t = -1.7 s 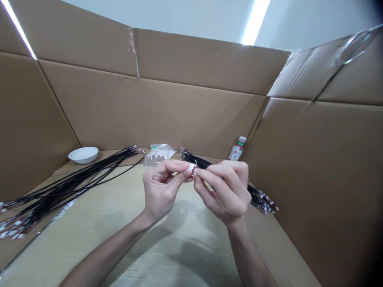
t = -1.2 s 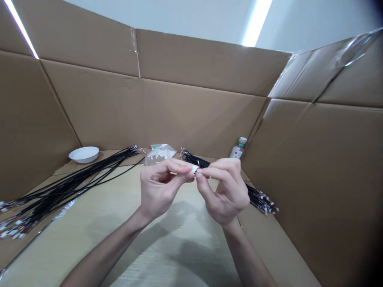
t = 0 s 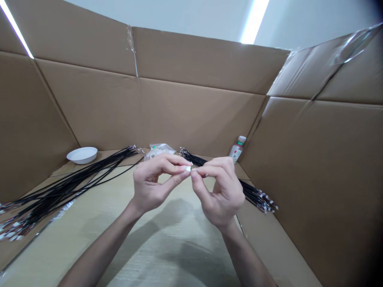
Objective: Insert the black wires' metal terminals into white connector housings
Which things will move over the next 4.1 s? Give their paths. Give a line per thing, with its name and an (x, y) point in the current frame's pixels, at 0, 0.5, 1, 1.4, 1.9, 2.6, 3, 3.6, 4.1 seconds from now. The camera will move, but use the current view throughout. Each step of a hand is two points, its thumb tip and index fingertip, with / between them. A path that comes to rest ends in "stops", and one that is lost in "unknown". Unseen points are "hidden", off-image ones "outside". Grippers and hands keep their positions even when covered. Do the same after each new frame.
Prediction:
small white connector housing: (189, 169) (181, 164) (186, 170) (186, 171) (186, 168) (188, 170) (183, 166) (191, 173) (188, 173)
black cable with metal terminals: (202, 175) (205, 205) (204, 172) (201, 197) (204, 171) (199, 196) (198, 196) (210, 213) (198, 194)
left hand: (187, 172)/(188, 175) (180, 167)/(181, 169) (185, 171)/(184, 174) (183, 171)/(183, 177) (185, 170)/(184, 173) (187, 172)/(185, 176) (183, 168)/(183, 172) (186, 174)/(191, 180) (186, 174)/(186, 180)
right hand: (195, 171)/(194, 177) (189, 173)/(187, 169) (193, 170)/(192, 178) (190, 169)/(192, 178) (193, 169)/(193, 175) (194, 167)/(194, 177) (189, 169)/(189, 174) (198, 173)/(199, 182) (198, 172)/(194, 182)

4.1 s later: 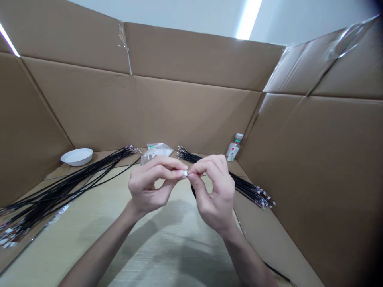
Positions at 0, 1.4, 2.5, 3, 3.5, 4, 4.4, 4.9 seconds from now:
small white connector housing: (185, 173) (187, 173) (186, 172) (178, 164) (182, 172) (183, 172) (182, 167) (184, 173)
black cable with metal terminals: (194, 194) (206, 219) (206, 219) (203, 213) (203, 181) (211, 215) (215, 227) (207, 217)
left hand: (183, 173)/(183, 180) (183, 174)/(185, 177) (186, 172)/(181, 175) (178, 166)/(180, 161) (182, 170)/(184, 170) (182, 170)/(186, 170) (182, 167)/(184, 166) (182, 172)/(187, 171)
right hand: (194, 172)/(191, 181) (197, 174)/(198, 163) (193, 172)/(213, 162) (184, 173)/(183, 165) (187, 173)/(185, 175) (187, 174)/(187, 170) (186, 175)/(187, 172) (189, 175)/(188, 178)

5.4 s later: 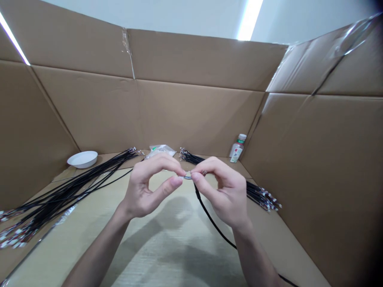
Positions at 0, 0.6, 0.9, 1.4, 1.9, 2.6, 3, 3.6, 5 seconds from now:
black cable with metal terminals: (211, 219) (210, 222) (208, 227) (208, 221) (207, 221) (202, 178) (207, 185) (209, 181) (210, 191)
left hand: (182, 178)/(184, 177) (178, 178)/(182, 180) (181, 174)/(182, 178) (183, 177)/(183, 171) (172, 169)/(182, 173) (182, 173)/(180, 175) (185, 178)/(181, 181) stops
right hand: (193, 174)/(193, 179) (189, 179)/(187, 184) (185, 180)/(189, 188) (188, 167)/(189, 178) (188, 167)/(184, 174) (187, 177)/(190, 184) (188, 181)/(191, 188) (190, 178)/(195, 187) (195, 174)/(190, 180)

